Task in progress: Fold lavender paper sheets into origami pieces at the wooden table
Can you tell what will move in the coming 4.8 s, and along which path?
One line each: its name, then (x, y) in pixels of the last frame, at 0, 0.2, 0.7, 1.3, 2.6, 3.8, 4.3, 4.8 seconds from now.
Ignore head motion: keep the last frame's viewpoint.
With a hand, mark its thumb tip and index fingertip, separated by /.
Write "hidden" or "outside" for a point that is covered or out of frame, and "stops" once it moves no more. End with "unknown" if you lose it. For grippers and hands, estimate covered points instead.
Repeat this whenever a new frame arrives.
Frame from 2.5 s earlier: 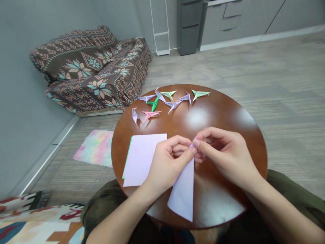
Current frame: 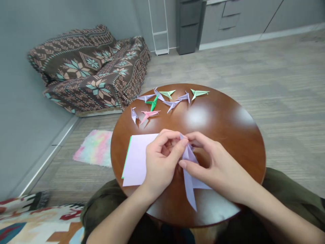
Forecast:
folded lavender paper sheet: (191, 172) (200, 148) (207, 161) (207, 161) (204, 164) (205, 163) (204, 163) (197, 173)
left hand: (188, 138)/(185, 143) (189, 140)/(184, 144) (195, 152)/(192, 151) (193, 151)/(190, 149) (184, 139)/(180, 145) (190, 141)/(186, 145) (189, 141)/(183, 150) (189, 142)/(184, 150)
right hand: (179, 164)/(181, 151) (193, 153)/(194, 160) (195, 158)/(200, 168) (195, 158)/(197, 166) (188, 151)/(189, 161) (189, 149)/(190, 158) (191, 147)/(191, 157) (188, 153)/(192, 162)

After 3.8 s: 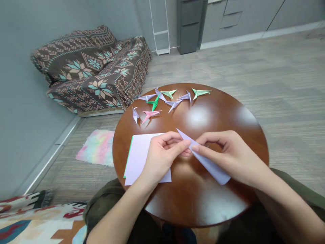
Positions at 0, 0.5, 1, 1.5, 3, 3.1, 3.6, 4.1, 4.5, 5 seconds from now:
folded lavender paper sheet: (207, 163) (206, 163) (199, 173) (191, 180) (183, 119) (180, 116) (174, 123) (175, 124) (175, 124) (171, 125)
left hand: (192, 141)/(188, 144) (191, 140)/(185, 149) (191, 141)/(186, 149) (193, 150)/(187, 158) (154, 124)/(157, 134) (187, 140)/(188, 151) (189, 133)/(182, 142) (188, 135)/(183, 145) (190, 137)/(184, 146) (189, 137)/(179, 147)
right hand: (191, 148)/(192, 158) (193, 147)/(193, 156) (190, 152)/(194, 162) (190, 150)/(193, 154) (204, 126)/(207, 133) (202, 125)/(205, 131) (189, 138)/(193, 144) (188, 143)/(194, 150) (191, 136)/(194, 143) (184, 141)/(188, 146)

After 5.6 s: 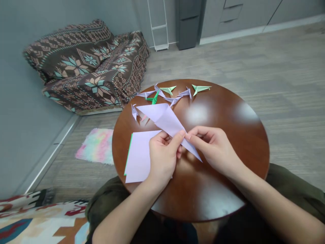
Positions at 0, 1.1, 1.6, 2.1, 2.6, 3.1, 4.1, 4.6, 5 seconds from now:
folded lavender paper sheet: (167, 122) (169, 125) (167, 124) (169, 125) (168, 125) (168, 125) (156, 123) (147, 121) (153, 123)
left hand: (184, 131)/(180, 141) (189, 134)/(185, 140) (189, 132)/(184, 136) (191, 132)/(186, 140) (190, 133)/(185, 140) (189, 133)/(181, 142) (181, 128)/(177, 137) (175, 125)/(168, 132) (181, 128)/(175, 135)
right hand: (180, 137)/(185, 147) (182, 141)/(188, 149) (187, 136)/(188, 144) (187, 135)/(188, 141) (185, 136)/(188, 142) (186, 139)/(189, 143) (189, 143)/(194, 147) (197, 139)/(198, 145) (187, 139)/(190, 145)

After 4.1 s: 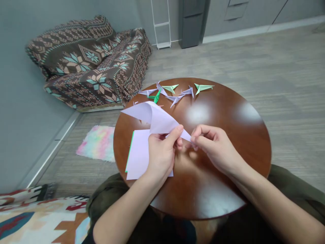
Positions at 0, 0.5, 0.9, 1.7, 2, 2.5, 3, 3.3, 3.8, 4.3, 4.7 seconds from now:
folded lavender paper sheet: (158, 121) (150, 118) (156, 120) (161, 114) (153, 116) (153, 115) (149, 115) (150, 115) (149, 114) (151, 109) (212, 106)
left hand: (184, 126)/(179, 135) (178, 122)/(171, 129) (184, 126)/(177, 133) (191, 128)/(186, 131) (184, 125)/(178, 126) (184, 126)/(179, 127) (189, 129)/(185, 129) (189, 128)/(185, 129) (190, 131)/(187, 133) (191, 133)/(189, 135) (195, 139)/(196, 143)
right hand: (191, 142)/(196, 145) (200, 137)/(201, 144) (190, 138)/(192, 143) (190, 136)/(191, 143) (192, 141)/(192, 144) (191, 134)/(192, 140) (187, 136)/(189, 139) (191, 134)/(191, 140) (190, 136)/(192, 141) (192, 134)/(192, 136) (193, 132)/(195, 133)

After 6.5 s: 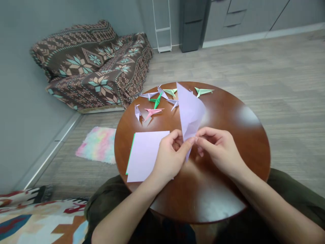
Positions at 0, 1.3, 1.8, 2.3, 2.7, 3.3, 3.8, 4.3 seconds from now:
folded lavender paper sheet: (189, 115) (178, 127) (170, 123) (161, 114) (199, 132) (199, 131) (203, 139) (204, 156)
left hand: (197, 138)/(192, 144) (195, 138)/(189, 145) (190, 134)/(185, 140) (177, 130)/(175, 127) (184, 149)/(184, 151) (192, 141)/(191, 134) (194, 151)/(191, 144) (198, 144)/(199, 143)
right hand: (191, 139)/(195, 142) (192, 143)/(195, 147) (190, 144)/(192, 149) (187, 147)/(190, 151) (201, 130)/(198, 128) (203, 138)/(199, 139) (214, 122)/(215, 124) (204, 132)/(207, 124)

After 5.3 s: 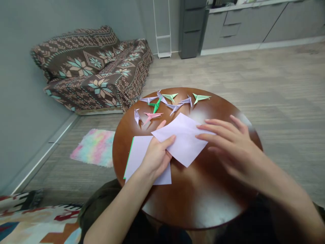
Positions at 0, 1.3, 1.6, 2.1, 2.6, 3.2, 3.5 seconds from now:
folded lavender paper sheet: (184, 138) (186, 144) (186, 144) (189, 145) (191, 145) (203, 149) (200, 154)
left hand: (178, 136)/(167, 120) (178, 133)/(176, 121) (174, 130)/(185, 124) (192, 146)/(188, 135) (178, 133)/(176, 135) (185, 138)/(178, 142) (186, 140)/(173, 140)
right hand: (214, 145)/(195, 140) (193, 155)/(185, 161) (191, 161)/(183, 165) (199, 140)/(196, 144) (203, 141)/(209, 144) (215, 144)/(228, 151) (208, 150)/(207, 142)

